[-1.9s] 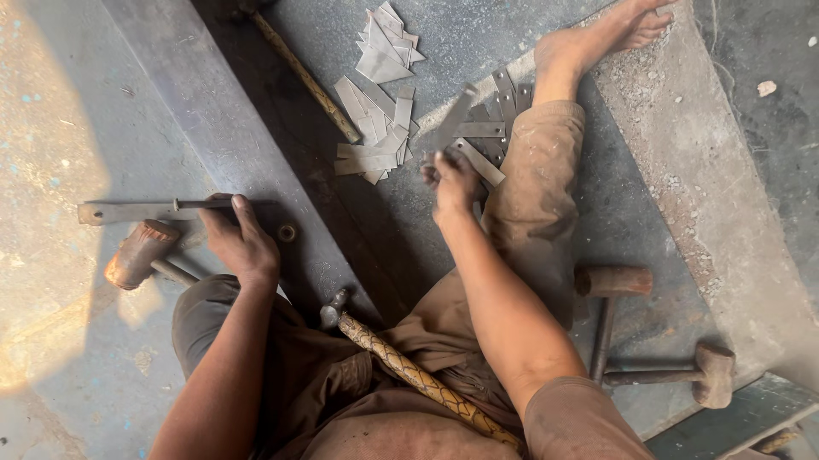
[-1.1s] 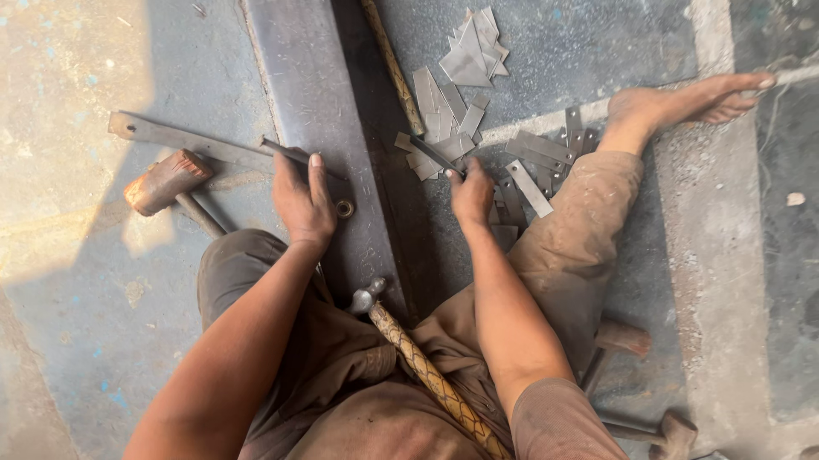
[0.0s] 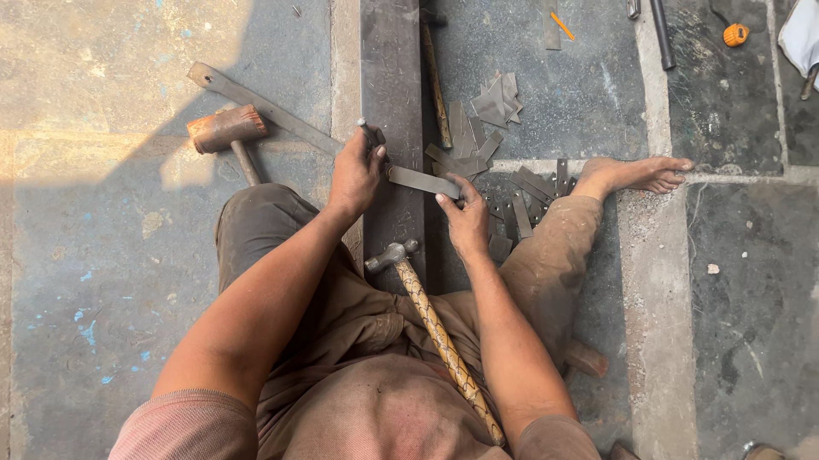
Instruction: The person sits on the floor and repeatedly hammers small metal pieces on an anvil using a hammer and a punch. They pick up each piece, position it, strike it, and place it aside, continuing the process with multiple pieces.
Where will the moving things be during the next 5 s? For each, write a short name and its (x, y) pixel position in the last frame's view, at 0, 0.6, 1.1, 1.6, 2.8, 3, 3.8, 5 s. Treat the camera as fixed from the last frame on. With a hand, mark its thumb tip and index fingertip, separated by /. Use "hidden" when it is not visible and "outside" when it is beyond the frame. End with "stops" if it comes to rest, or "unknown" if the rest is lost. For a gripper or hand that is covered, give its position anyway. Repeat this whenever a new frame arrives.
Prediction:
dark steel punch: (369, 135) (376, 137) (385, 142) (399, 155) (405, 156) (406, 154) (403, 160) (397, 145)
ball-peen hammer with patterned yellow handle: (438, 335) (438, 335) (438, 335) (438, 335) (726, 282) (478, 212) (467, 237) (443, 240)
short flat metal strip: (421, 181) (420, 181) (422, 183) (425, 184) (426, 183) (426, 183) hidden (442, 148)
left hand: (383, 148)/(379, 135) (389, 152)/(386, 142) (393, 159)/(388, 153) (398, 169)/(401, 160) (397, 169)/(404, 154) (388, 170)/(404, 148) (387, 172)/(404, 154) (395, 148)/(404, 134)
right hand: (438, 197)/(449, 175) (433, 197)/(444, 176) (433, 196)/(444, 176) (439, 196)/(466, 174) (706, 258)/(698, 238) (472, 229)/(481, 179) (459, 267)/(479, 217) (441, 178)/(451, 151)

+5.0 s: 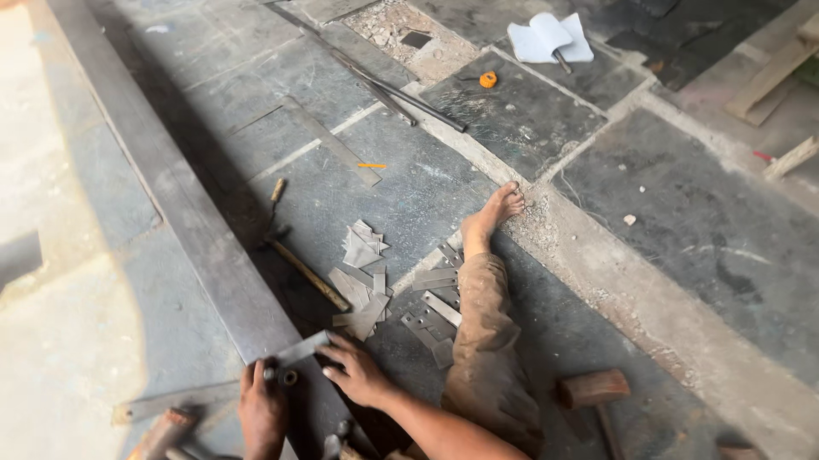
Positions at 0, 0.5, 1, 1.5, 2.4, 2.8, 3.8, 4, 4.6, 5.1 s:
dark steel punch: (270, 374) (270, 355) (226, 357) (229, 352) (232, 354) (239, 354) (197, 422) (197, 428) (215, 389) (242, 377)
short flat metal strip: (302, 349) (332, 322) hidden hidden hidden hidden hidden hidden hidden hidden
short flat metal strip: hidden hidden hidden hidden (358, 313) (371, 310) (348, 380) (318, 383) (313, 381) (309, 380)
left hand: (269, 378)/(271, 361) (282, 348)/(278, 342) (251, 354)/(243, 357) (252, 347)/(246, 351) (255, 349)/(249, 354) (258, 352)/(256, 358) (217, 415)/(228, 407) (221, 412)/(214, 409) (238, 386)/(224, 379) (261, 382)/(253, 373)
right hand: (324, 367)/(317, 341) (357, 327)/(356, 323) (385, 325)/(385, 328) (356, 334)/(352, 310) (389, 315)/(387, 309) (377, 319)/(379, 314) (389, 372)/(390, 354) (367, 375)/(368, 351) (352, 373)/(356, 351) (345, 372)/(346, 350)

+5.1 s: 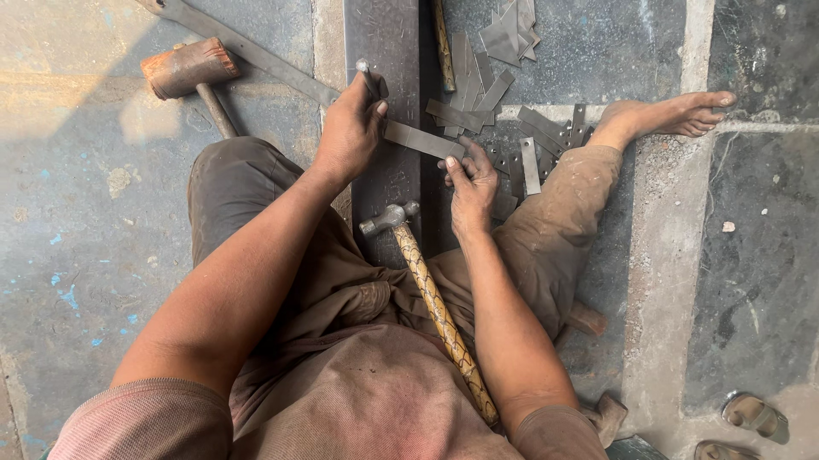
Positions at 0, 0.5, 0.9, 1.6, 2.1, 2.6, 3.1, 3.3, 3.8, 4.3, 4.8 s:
dark steel punch: (369, 79) (373, 85) (383, 102) (392, 109) (387, 100) (402, 111) (401, 113) (400, 113) (391, 117) (373, 82) (362, 67)
ball-peen hammer with patterned yellow handle: (436, 309) (436, 309) (436, 309) (436, 309) (454, 291) (505, 236) (589, 145) outside (465, 214) (416, 299) (418, 289)
left hand: (385, 103)/(382, 86) (389, 109)/(385, 92) (394, 123)/(392, 113) (390, 127)/(395, 115) (387, 125)/(386, 115) (385, 128)/(399, 117) (389, 130)/(404, 111) (387, 131)/(399, 113) (383, 128)/(398, 102) (388, 102)/(376, 92) (378, 86)/(357, 87)
right hand: (447, 159)/(460, 137) (445, 160)/(458, 138) (443, 160)/(456, 139) (441, 203)/(465, 189) (439, 306)/(456, 260) unknown

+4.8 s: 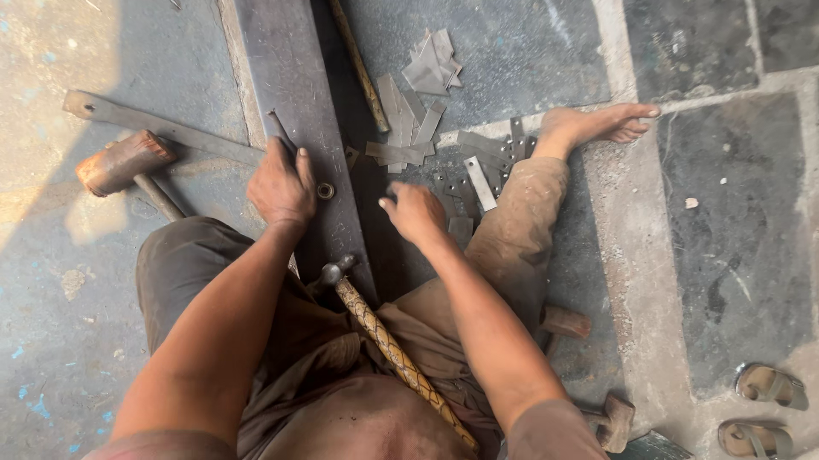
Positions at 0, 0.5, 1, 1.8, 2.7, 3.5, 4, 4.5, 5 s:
dark steel punch: (283, 134) (303, 128) (292, 131) (284, 135) (271, 148) (239, 169) (272, 167) (284, 170) (287, 170)
short flat metal strip: hidden hidden hidden (395, 147) (378, 231) (357, 212) (348, 207) stops
left hand: (302, 148)/(282, 152) (313, 148)/(301, 153) (308, 150)/(293, 152) (302, 154)/(286, 155) (293, 160)/(281, 174) (268, 178)/(258, 167) (293, 178)/(287, 166) (300, 185)/(293, 169) (304, 187)/(297, 172)
right hand: (384, 202)/(392, 192) (338, 154)/(340, 140) (366, 176)/(364, 156) (404, 169)/(418, 155) (410, 238)/(405, 219) (388, 223)/(390, 197) (375, 222)/(378, 191) stops

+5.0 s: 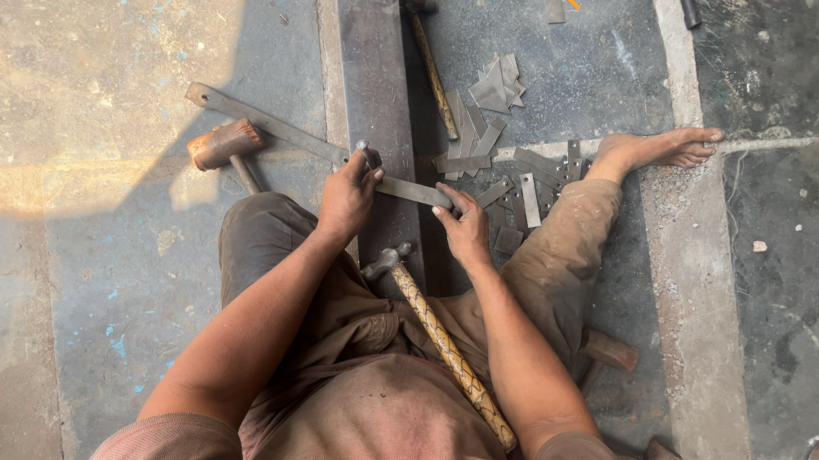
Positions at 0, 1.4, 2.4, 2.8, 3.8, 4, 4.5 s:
dark steel punch: (367, 155) (361, 155) (381, 164) (387, 167) (386, 170) (386, 170) (376, 163)
ball-peen hammer with patterned yellow handle: (443, 342) (443, 342) (495, 259) (717, 286) (457, 225) (461, 228) (453, 330)
left hand: (380, 171)/(375, 158) (376, 170)/(371, 159) (381, 179)/(380, 169) (383, 182)/(383, 170) (383, 179)/(386, 167) (381, 183)/(385, 171) (379, 173)/(378, 164)
right hand: (433, 212)/(438, 185) (432, 212)/(437, 185) (475, 303)/(507, 253) (609, 294)/(597, 281) (457, 262)/(464, 213) (453, 274)/(466, 225) (433, 342)/(442, 292)

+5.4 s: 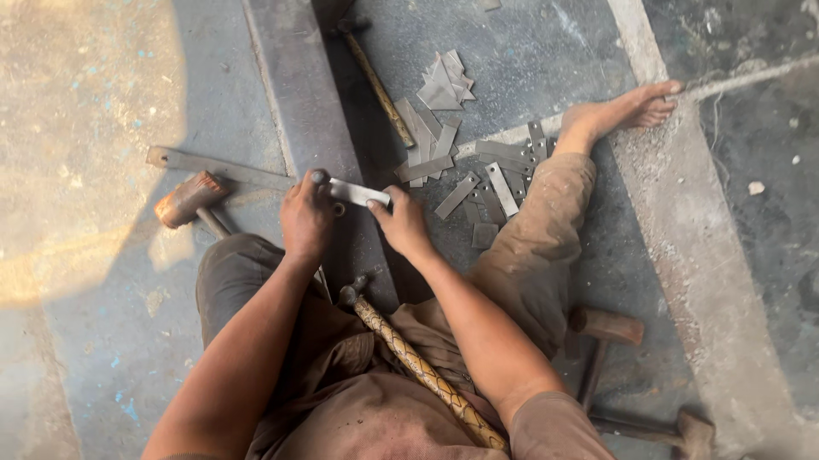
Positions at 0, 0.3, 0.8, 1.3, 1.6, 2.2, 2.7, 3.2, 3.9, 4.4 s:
dark steel punch: (319, 181) (285, 162) (297, 151) (299, 155) (300, 147) (296, 175) (292, 205) (302, 202) (301, 186) (333, 187)
short flat metal strip: (358, 194) (402, 168) (461, 174) hidden hidden hidden hidden hidden hidden hidden
short flat metal strip: (426, 167) (426, 167) (426, 167) (416, 170) (408, 181) (390, 206) (372, 231) (355, 236) (378, 193) (374, 199)
left hand: (323, 186)/(321, 180) (310, 166)/(304, 167) (317, 162)/(307, 172) (319, 166)/(308, 174) (320, 160)/(310, 169) (311, 163)/(324, 167) (324, 214)/(318, 213) (326, 216)/(329, 215) (320, 204)/(304, 194) (341, 193)/(330, 179)
right hand: (369, 203)/(385, 197) (427, 179)/(424, 188) (432, 182)/(436, 171) (439, 166)/(440, 154) (420, 204)/(434, 201) (434, 199)/(432, 201) (374, 230)/(368, 219) (367, 232)/(367, 235) (401, 208)/(395, 209) (389, 218)/(400, 196)

